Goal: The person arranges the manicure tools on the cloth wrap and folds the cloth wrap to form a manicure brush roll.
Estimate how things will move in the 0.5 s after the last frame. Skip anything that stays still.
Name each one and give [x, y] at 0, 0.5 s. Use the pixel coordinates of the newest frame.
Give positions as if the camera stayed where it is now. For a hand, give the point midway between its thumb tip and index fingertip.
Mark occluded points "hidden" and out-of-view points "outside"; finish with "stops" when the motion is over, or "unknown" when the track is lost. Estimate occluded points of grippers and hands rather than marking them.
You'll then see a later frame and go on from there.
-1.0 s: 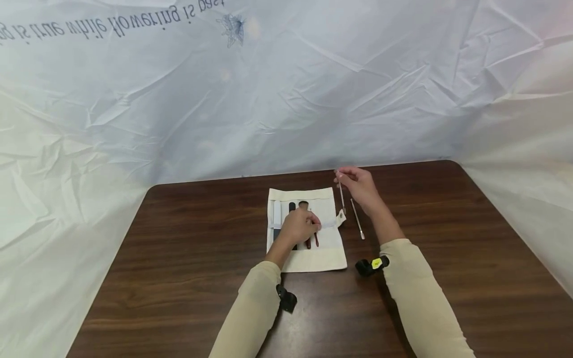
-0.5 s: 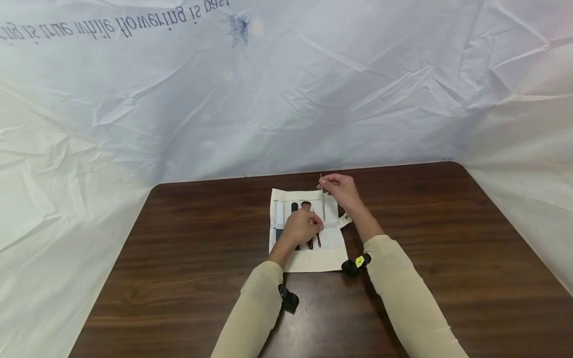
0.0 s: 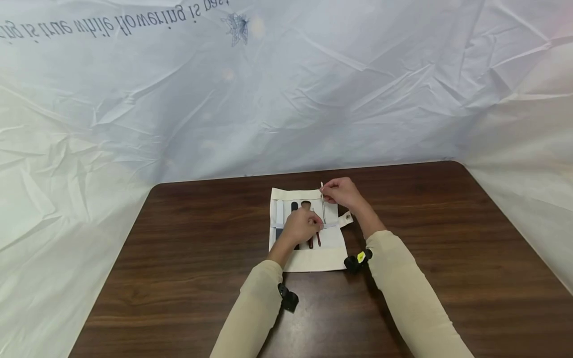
thin metal manicure tool: [323, 205] [326, 224]
right hand: [324, 190] [327, 212]

